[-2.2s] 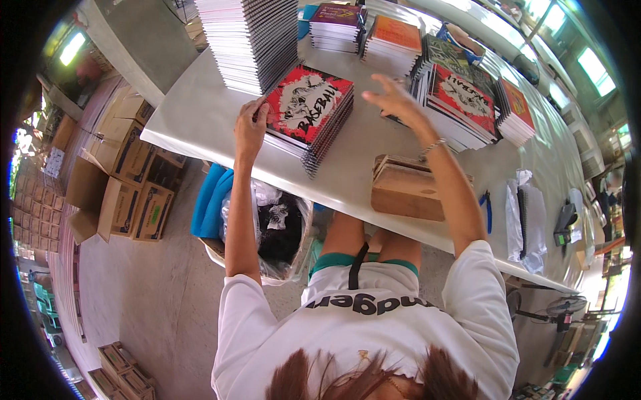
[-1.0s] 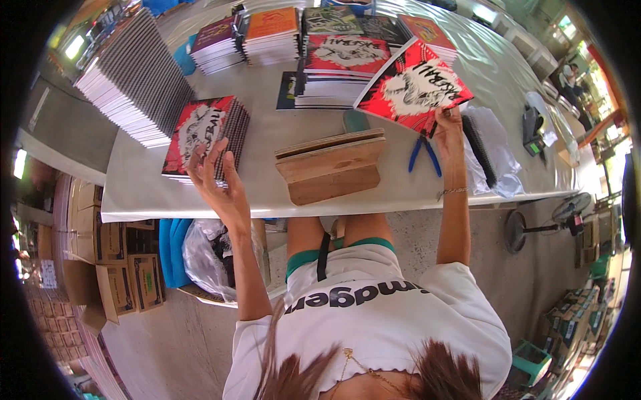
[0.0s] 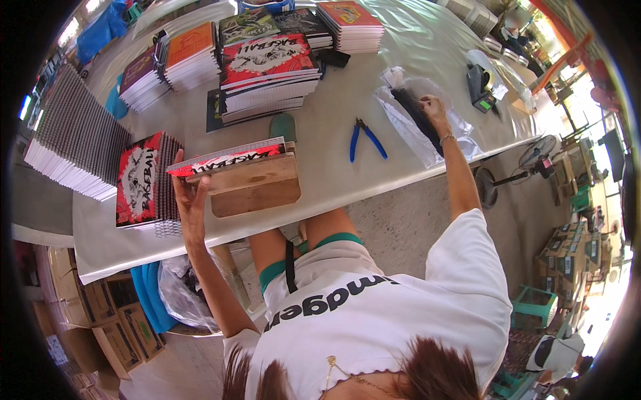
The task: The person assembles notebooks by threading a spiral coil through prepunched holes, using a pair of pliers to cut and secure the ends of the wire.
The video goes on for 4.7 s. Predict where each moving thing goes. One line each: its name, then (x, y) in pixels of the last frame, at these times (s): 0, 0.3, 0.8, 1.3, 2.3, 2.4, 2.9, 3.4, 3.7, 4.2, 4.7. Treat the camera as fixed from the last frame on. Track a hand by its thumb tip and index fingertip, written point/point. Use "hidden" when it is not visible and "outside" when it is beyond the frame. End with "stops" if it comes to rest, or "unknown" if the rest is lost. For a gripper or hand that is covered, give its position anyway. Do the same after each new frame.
black spiral coil: hidden (441, 112) (317, 121) (319, 135) (348, 166) (343, 171) (340, 161) (320, 153) (318, 163) (316, 147) (314, 144)
teal rubber pad: (282, 127) (282, 127) (282, 127) (282, 127) (284, 121) (288, 125) (296, 128) (307, 139) (300, 148) (288, 123) (283, 124)
wooden binding stand: (252, 182) (252, 182) (252, 182) (252, 182) (227, 195) (224, 194) (222, 199) (240, 201) (243, 198) stops
left hand: (208, 178)/(183, 153) (210, 172)/(184, 151) (294, 155)/(263, 130) (294, 147)/(271, 140) (294, 165)/(290, 151) (293, 165)/(289, 153) (296, 165)/(288, 150) (283, 162)/(254, 155) (284, 167)/(256, 158) (278, 162)/(254, 151) (271, 160)/(243, 141)
right hand: (420, 101)/(417, 99) (430, 97)/(429, 90) (318, 126)/(309, 114) (309, 144)/(302, 131) (289, 149)/(272, 135) (295, 154)/(275, 138) (304, 125)/(280, 115) (327, 132)/(291, 132) (301, 147)/(280, 136) (288, 140)/(279, 122) (281, 147)/(277, 128)

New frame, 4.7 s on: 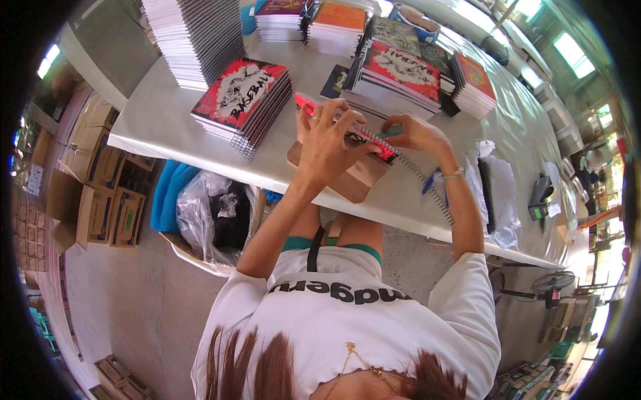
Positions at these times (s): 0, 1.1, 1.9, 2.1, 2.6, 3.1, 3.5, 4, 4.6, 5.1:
red baseball notebook: (347, 130) (351, 130) (346, 130) (347, 129) (346, 128) (347, 129) (344, 130) (344, 132) (364, 140) (362, 136)
black spiral coil: (406, 162) (395, 145) (371, 136) (371, 135) (368, 133) (366, 130) (363, 131) (357, 128) (375, 135) (372, 130)
teal rubber pad: (392, 131) (379, 114) (360, 108) (355, 98) (362, 113) (342, 94) (329, 92) (350, 109) (369, 123) (369, 123)
blue-handled pliers: (430, 182) (430, 182) (430, 182) (430, 182) (430, 182) (430, 182) (430, 182) (430, 182) (435, 188) (398, 177)
wooden binding stand: (339, 166) (347, 169) (338, 166) (340, 163) (339, 162) (340, 163) (337, 164) (336, 164) (357, 168) (356, 165)
left hand: (372, 150)/(362, 121) (361, 137)/(333, 93) (333, 121)/(306, 91) (327, 117)/(307, 90) (322, 110)/(313, 91) (316, 109)/(312, 92) (313, 108)/(308, 85) (309, 109)/(309, 97) (328, 133)/(326, 131) (323, 127)/(323, 118)
right hand: (381, 147)/(384, 131) (382, 106)/(376, 107) (348, 122)/(350, 119) (358, 86)/(344, 92) (341, 119)/(352, 117) (340, 90)/(340, 101) (330, 83)/(312, 85) (340, 120)/(342, 113) (428, 200)/(446, 188) (415, 170)/(425, 162)

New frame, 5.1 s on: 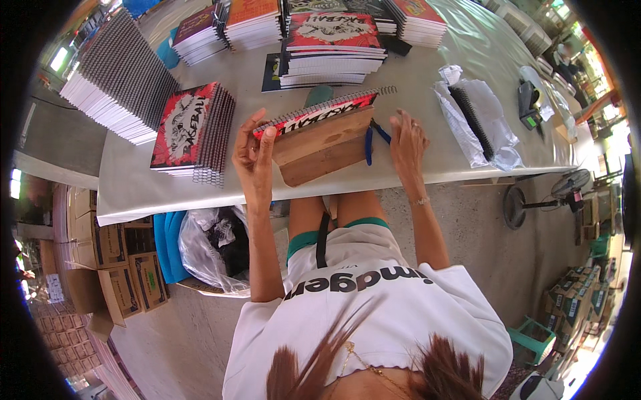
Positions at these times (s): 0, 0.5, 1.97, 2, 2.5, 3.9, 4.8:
red baseball notebook: (317, 115) (321, 118) (218, 90) (200, 93) (184, 126) stops
red baseball notebook: (333, 30) (333, 30) (333, 30) (333, 30) (333, 30) (406, 72) (280, 122)
black spiral coil: (327, 104) (331, 110) (239, 123) (230, 131) (208, 124) stops
blue-handled pliers: (375, 138) (389, 145) (407, 121) (406, 121) (406, 119) (417, 125) (417, 125)
left hand: (270, 126)/(267, 116) (281, 134)/(279, 126) (157, 127)/(156, 118) (143, 130)/(143, 122) (146, 154)/(146, 154) (149, 159)/(139, 154) (258, 136)/(232, 112)
right hand: (389, 125)/(397, 113) (375, 157)/(396, 132) (402, 121)/(407, 108) (401, 121)/(407, 108) (403, 115)/(404, 104) (419, 95)/(425, 81) (466, 113)/(467, 105)

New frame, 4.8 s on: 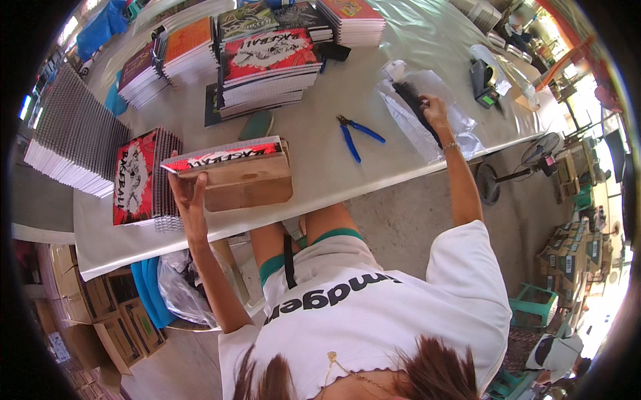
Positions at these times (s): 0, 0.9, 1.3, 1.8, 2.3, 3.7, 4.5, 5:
black spiral coil: hidden (432, 99) (450, 100) (348, 110) (302, 128) (330, 156) (339, 147) (327, 149)
teal rubber pad: (256, 126) (256, 126) (256, 126) (256, 126) (256, 126) (255, 127) (285, 117) (281, 120)
wooden binding stand: (245, 182) (245, 182) (245, 182) (245, 182) (245, 182) (206, 183) (205, 189) (223, 191)
left hand: (205, 175)/(178, 155) (243, 163)/(218, 148) (255, 167)/(247, 154) (300, 148)/(274, 126) (290, 141)/(270, 130) (288, 159)/(282, 142) (289, 156)/(280, 138) (276, 154)/(250, 148)
right hand: (417, 104)/(417, 96) (428, 79)/(422, 71) (444, 88)/(443, 83) (340, 114)/(329, 102) (299, 135)/(295, 122) (262, 136)/(255, 123) (300, 107)/(278, 111) (291, 137)/(276, 120)

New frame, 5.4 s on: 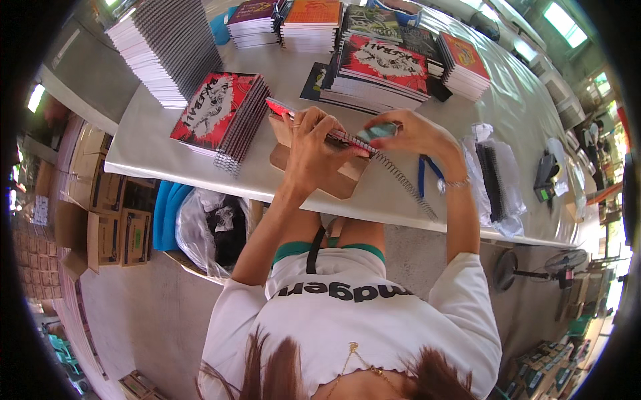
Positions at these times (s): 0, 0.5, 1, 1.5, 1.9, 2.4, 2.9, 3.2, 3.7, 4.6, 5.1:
red baseball notebook: (319, 128) (320, 130) (323, 131) (324, 135) (323, 128) (327, 128) (329, 129) (330, 122) (332, 135) (328, 129) (330, 129)
black spiral coil: (397, 174) (394, 169) (392, 163) (392, 164) (387, 156) (386, 153) (372, 149) (380, 140) (356, 142) (348, 132) (345, 130)
teal rubber pad: (379, 131) (359, 126) (377, 120) (372, 123) (371, 133) (364, 130) (355, 125) (333, 104) (341, 113) (307, 106) (307, 100)
wooden binding stand: (316, 163) (316, 167) (327, 172) (329, 174) (329, 170) (330, 169) (328, 171) (329, 164) (328, 173) (322, 166) (322, 165)
left hand: (359, 158)/(340, 139) (361, 160)/(342, 136) (344, 143)/(321, 119) (341, 142)/(322, 123) (341, 143)/(323, 124) (332, 133)/(300, 99) (335, 135)/(301, 101) (335, 134)/(302, 101) (324, 135)/(296, 108) (295, 116)/(287, 97) (288, 111)/(283, 93)
right hand: (371, 147)/(363, 133) (366, 152)/(355, 142) (393, 117)/(384, 111) (382, 123)/(374, 120) (368, 134)/(359, 129) (363, 137)/(346, 122) (374, 118)/(347, 106) (347, 119)/(346, 110) (340, 125)/(331, 110) (310, 108)/(312, 98) (306, 98)/(299, 94)

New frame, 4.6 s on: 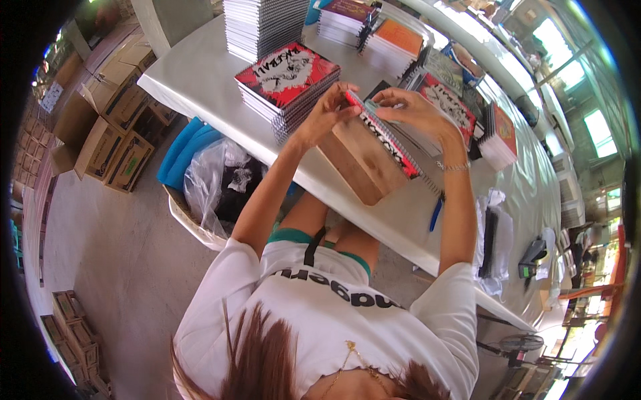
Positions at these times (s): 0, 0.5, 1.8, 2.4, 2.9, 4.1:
red baseball notebook: (384, 136) (385, 137) (396, 145) (397, 148) (396, 148) (304, 51)
black spiral coil: (400, 146) (399, 143) (407, 144) (406, 146) (408, 145) (328, 71)
teal rubber pad: (376, 108) (380, 103) hidden (393, 130) stops
blue-handled pliers: (438, 210) (438, 210) (453, 221) (356, 158) (406, 197) hidden
wooden binding stand: (364, 165) (364, 165) (375, 176) (385, 182) (374, 178) (373, 171)
left hand: (361, 112)/(360, 93) (358, 105)/(358, 88) (365, 129)/(368, 118) (354, 130)/(363, 122) (357, 131)/(361, 119) (254, 41)/(257, 39)
right hand: (379, 111)/(379, 105) (381, 101)/(372, 96) (439, 221)/(460, 217) (342, 172)/(370, 145) (395, 193)/(419, 180) (335, 50)/(345, 50)

